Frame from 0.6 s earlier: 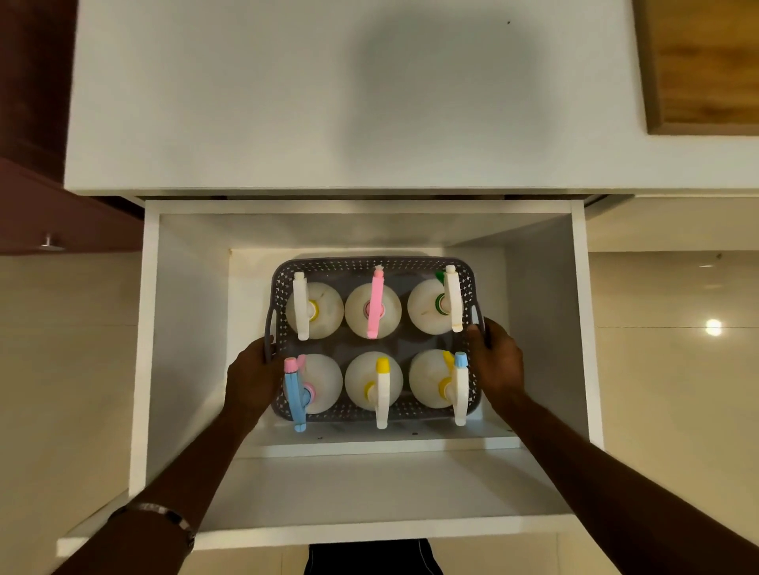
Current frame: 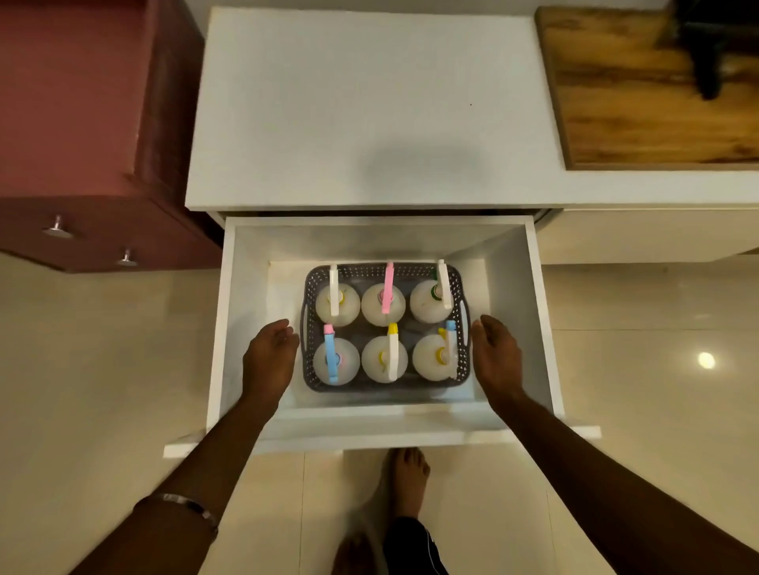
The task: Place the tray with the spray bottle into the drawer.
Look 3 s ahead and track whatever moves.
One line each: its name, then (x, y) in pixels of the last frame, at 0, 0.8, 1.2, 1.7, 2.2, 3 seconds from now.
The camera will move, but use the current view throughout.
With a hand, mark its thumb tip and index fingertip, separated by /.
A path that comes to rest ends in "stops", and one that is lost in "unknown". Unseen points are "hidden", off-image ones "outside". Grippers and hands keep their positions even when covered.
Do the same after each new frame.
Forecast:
white drawer: (382, 440) (382, 440) (384, 435) (380, 359) (377, 283) (372, 220)
left hand: (294, 333)/(288, 322) (322, 477)/(342, 470) (310, 441)/(337, 434) (309, 355)/(338, 362) (310, 272)/(339, 288) (310, 187)/(337, 215)
right hand: (479, 322)/(470, 326) (509, 478)/(467, 466) (508, 438)/(452, 430) (492, 356)/(447, 359) (482, 267)/(441, 289) (471, 186)/(436, 220)

